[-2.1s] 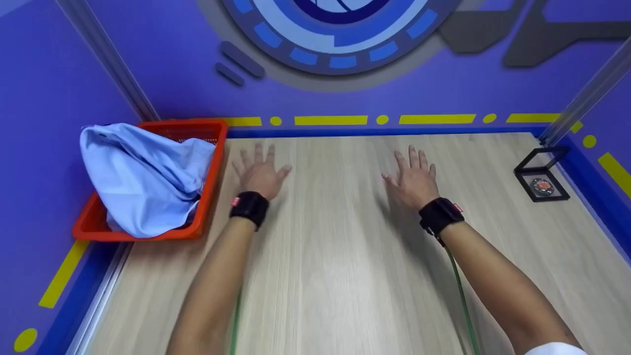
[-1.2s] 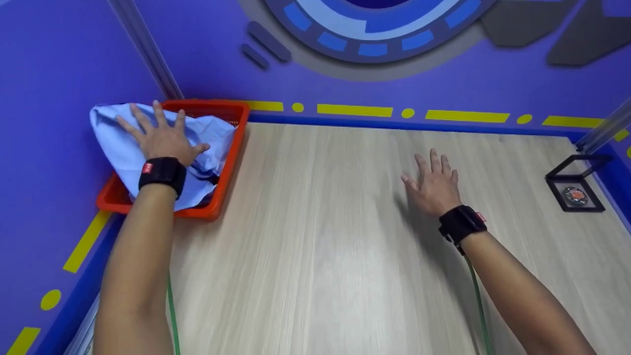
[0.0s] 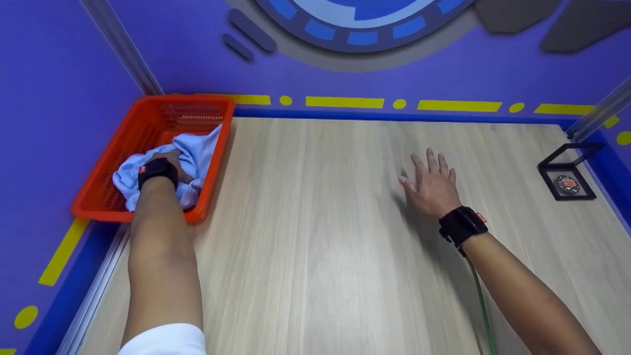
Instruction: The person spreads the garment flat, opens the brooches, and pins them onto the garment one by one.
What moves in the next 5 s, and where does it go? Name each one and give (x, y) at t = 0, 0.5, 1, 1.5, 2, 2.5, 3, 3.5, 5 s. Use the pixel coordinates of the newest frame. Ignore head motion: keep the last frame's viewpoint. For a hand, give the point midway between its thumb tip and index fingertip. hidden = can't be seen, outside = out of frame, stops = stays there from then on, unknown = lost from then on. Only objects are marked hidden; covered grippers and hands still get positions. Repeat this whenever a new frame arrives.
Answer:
light blue button-up shirt: hidden hidden hidden (162, 124) (233, 110) (322, 130) (360, 160) (362, 164) (373, 221)

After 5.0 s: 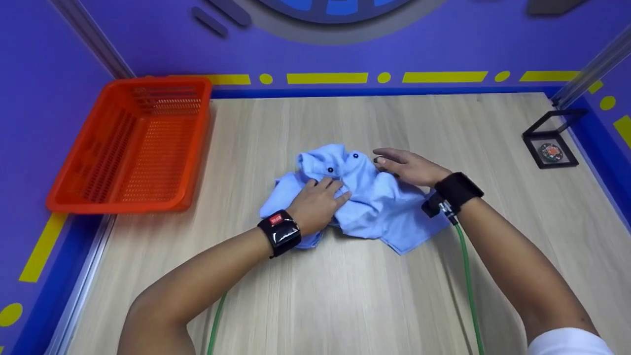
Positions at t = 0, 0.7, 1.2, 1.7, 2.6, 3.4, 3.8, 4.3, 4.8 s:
left hand: (347, 203) (343, 202) (341, 206) (330, 209) (325, 162) (324, 144) (336, 152) (339, 162) (334, 170)
right hand: (379, 163) (368, 166) (369, 176) (386, 158) (405, 174) (393, 160) (392, 149) (395, 148) (396, 147)

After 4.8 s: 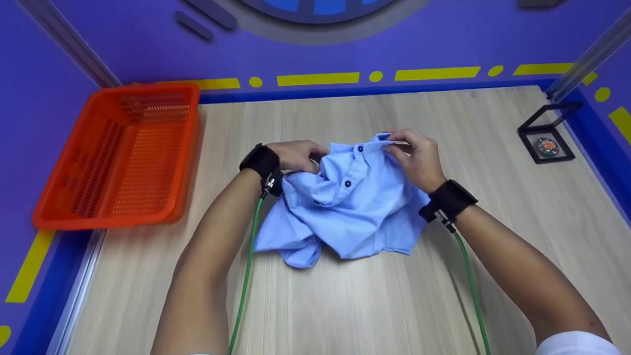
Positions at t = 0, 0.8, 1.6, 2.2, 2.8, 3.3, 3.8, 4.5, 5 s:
left hand: (328, 174) (321, 131) (330, 153) (331, 154) (312, 157) (298, 201) (297, 207) (276, 200) (268, 193)
right hand: (390, 149) (395, 144) (370, 146) (347, 147) (346, 152) (345, 154) (348, 159) stops

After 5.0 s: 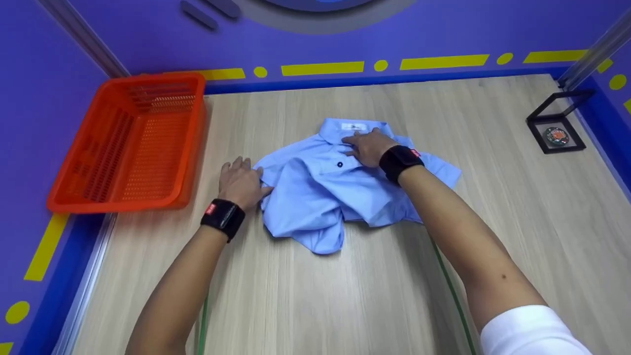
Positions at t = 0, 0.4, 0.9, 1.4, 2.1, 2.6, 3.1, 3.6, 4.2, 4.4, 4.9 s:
left hand: (272, 181) (258, 174) (240, 171) (276, 172) (269, 189) (265, 189) (296, 150) (348, 150) (341, 161) stops
right hand: (348, 149) (352, 148) (353, 149) (353, 150) (352, 150) (352, 151) (353, 150) (352, 149) (352, 150) (354, 151) (370, 148)

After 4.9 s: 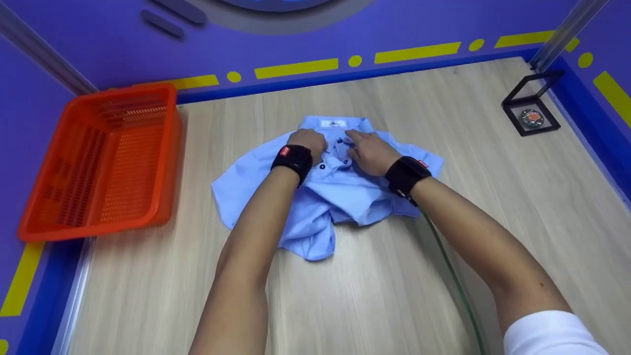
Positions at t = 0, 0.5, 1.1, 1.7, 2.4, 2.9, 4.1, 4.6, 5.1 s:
left hand: (323, 158) (324, 156) (324, 156) (324, 158) (355, 151) (352, 152) (352, 152) (352, 152) (343, 148)
right hand: (351, 145) (389, 149) (402, 158) unknown

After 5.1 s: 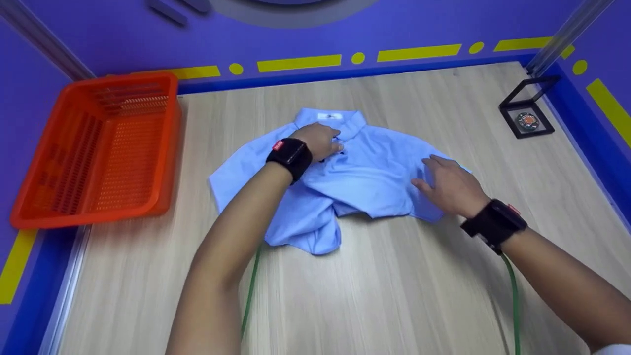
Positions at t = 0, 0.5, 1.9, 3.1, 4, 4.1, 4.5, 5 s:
light blue button-up shirt: (335, 178) (336, 179) (331, 178) (331, 185) (336, 192) (336, 192) (339, 196) (340, 200)
left hand: (345, 144) (329, 168) (330, 240) (333, 271) (342, 298) (343, 301) (345, 308) (347, 318)
right hand: (422, 175) (384, 149) (350, 144) (354, 138) (357, 133) unknown

